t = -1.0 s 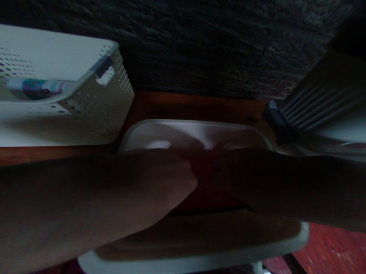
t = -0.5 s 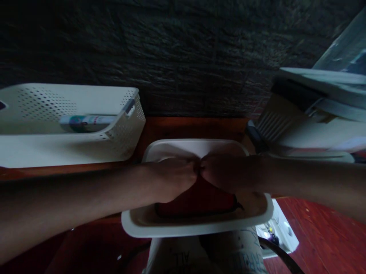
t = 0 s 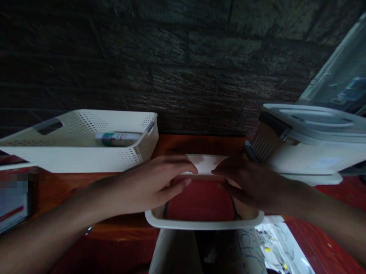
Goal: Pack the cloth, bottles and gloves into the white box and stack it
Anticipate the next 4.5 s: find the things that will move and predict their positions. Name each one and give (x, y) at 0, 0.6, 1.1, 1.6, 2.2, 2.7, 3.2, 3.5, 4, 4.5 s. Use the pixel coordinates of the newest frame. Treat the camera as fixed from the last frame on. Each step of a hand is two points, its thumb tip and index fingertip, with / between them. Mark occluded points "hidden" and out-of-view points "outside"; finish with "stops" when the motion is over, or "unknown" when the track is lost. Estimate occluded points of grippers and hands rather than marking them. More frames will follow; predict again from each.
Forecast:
white bottle with teal label: (117, 139) (117, 139) (117, 139) (117, 139) (117, 139) (117, 139) (117, 139) (117, 139) (113, 121) (105, 89)
open white plastic box: (204, 196) (202, 195) (200, 196) (201, 192) (204, 179) (200, 175) (193, 170) (188, 168) stops
left hand: (188, 181)/(198, 182) (165, 195)/(170, 164) unknown
right hand: (225, 184)/(214, 173) (238, 184)/(230, 160) (237, 189)/(231, 162) (236, 184)/(230, 160) (232, 165)/(226, 152) (224, 154)/(222, 144) (220, 148)/(218, 142) (190, 128)/(190, 124) (131, 130)/(135, 125) (152, 92)/(160, 88)

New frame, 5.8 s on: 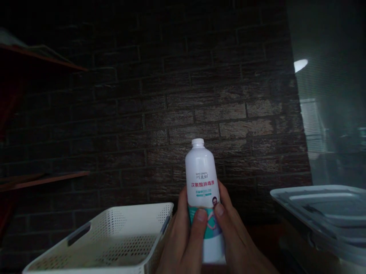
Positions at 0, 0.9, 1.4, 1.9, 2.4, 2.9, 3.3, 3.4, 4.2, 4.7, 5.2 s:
white bottle with teal label: (204, 202) (207, 209) (210, 214) (211, 212) (212, 211) (211, 210) (205, 205) (204, 206) (192, 208) (190, 211) (190, 217)
left hand: (199, 207)/(187, 190) (196, 221)/(187, 194) (208, 227)/(193, 193) (219, 231)/(194, 190) (221, 233)/(197, 190) (211, 224)/(192, 193) (198, 209)/(193, 189) (195, 204)/(194, 189) (191, 198)/(190, 190) (204, 204)/(193, 189) (177, 189)/(191, 188)
right hand: (215, 202)/(209, 178) (221, 218)/(212, 183) (223, 217)/(212, 183) (222, 216)/(213, 184) (223, 212)/(214, 183) (222, 211)/(212, 183) (204, 235)/(209, 181) (199, 235)/(208, 178) (187, 259)/(180, 219) (185, 271)/(177, 227) (181, 272)/(177, 227)

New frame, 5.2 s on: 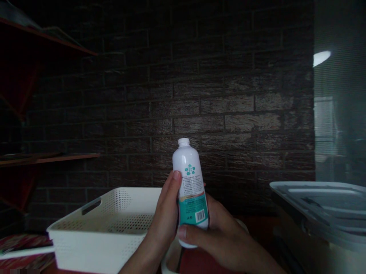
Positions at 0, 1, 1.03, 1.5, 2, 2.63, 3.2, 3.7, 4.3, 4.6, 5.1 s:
white bottle with teal label: (190, 193) (192, 186) (192, 186) (191, 195) (188, 194) (188, 190) (187, 188) (187, 199) (189, 187) (185, 195) (187, 189)
left hand: (179, 171)/(192, 173) (205, 186)/(194, 173) (206, 186)/(194, 173) (201, 186)/(192, 172) (192, 176)/(192, 173) (192, 173)/(189, 169) (190, 172)/(189, 168) (173, 168)/(193, 172) (201, 186)/(189, 171) (189, 183)/(190, 170) (191, 175)/(189, 172)
right hand: (180, 236)/(177, 203) (181, 238)/(179, 219) (180, 237)/(179, 220) (184, 244)/(178, 205) (181, 240)/(182, 201) (179, 236)/(183, 205) (180, 232)/(187, 208) (176, 241)/(176, 207) (183, 229)/(184, 198) (181, 238)/(180, 201) (180, 232)/(188, 206)

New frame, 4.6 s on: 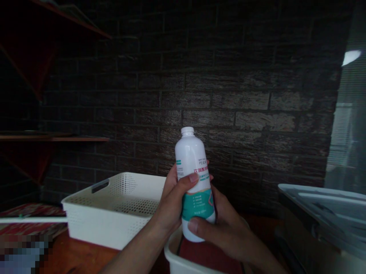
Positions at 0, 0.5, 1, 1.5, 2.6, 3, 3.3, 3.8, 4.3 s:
left hand: (200, 173)/(200, 162) (201, 166)/(198, 164) (195, 164)/(198, 161) (194, 163)/(197, 163) (183, 159)/(191, 155) (188, 161)/(194, 158) (205, 171)/(200, 161) (209, 177)/(200, 161) (179, 161)/(188, 153)
right hand: (189, 225)/(189, 190) (187, 219)/(194, 196) (184, 219)/(187, 195) (182, 229)/(187, 196) (182, 237)/(193, 205) (189, 227)/(197, 202) (195, 217)/(202, 195) (195, 216)/(202, 193) (185, 230)/(191, 205)

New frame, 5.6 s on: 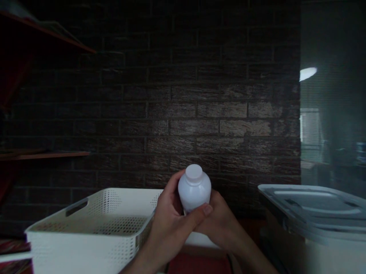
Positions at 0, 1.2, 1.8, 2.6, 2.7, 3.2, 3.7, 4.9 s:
white bottle with teal label: (194, 190) (197, 196) (185, 200) (198, 194) (198, 194) (201, 188) (204, 185) (200, 255)
left hand: (208, 207)/(192, 174) (209, 218)/(195, 173) (187, 180)/(185, 174) (193, 179)/(200, 185) (193, 179)/(198, 187) (198, 187)/(202, 184) (203, 212)/(200, 193) outside/(207, 251)

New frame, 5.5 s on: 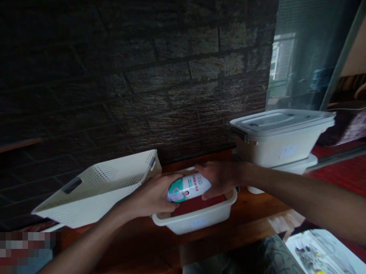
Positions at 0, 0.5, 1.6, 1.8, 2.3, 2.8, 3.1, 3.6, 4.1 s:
white bottle with teal label: (188, 188) (192, 190) (198, 192) stops
left hand: (177, 204)/(191, 183) (180, 199)/(190, 182) (188, 192)/(197, 191) (187, 195)/(196, 191) (188, 195)/(198, 190) (192, 198)/(191, 190) (186, 169)/(186, 165) (182, 168)/(184, 175) (182, 170)/(184, 175)
right hand: (205, 200)/(197, 178) (210, 192)/(198, 181) (208, 183)/(208, 185) (209, 185)/(209, 187) (209, 183)/(210, 187) (211, 188)/(207, 179) (199, 169)/(199, 166) (204, 162)/(201, 168) (203, 163)/(202, 166)

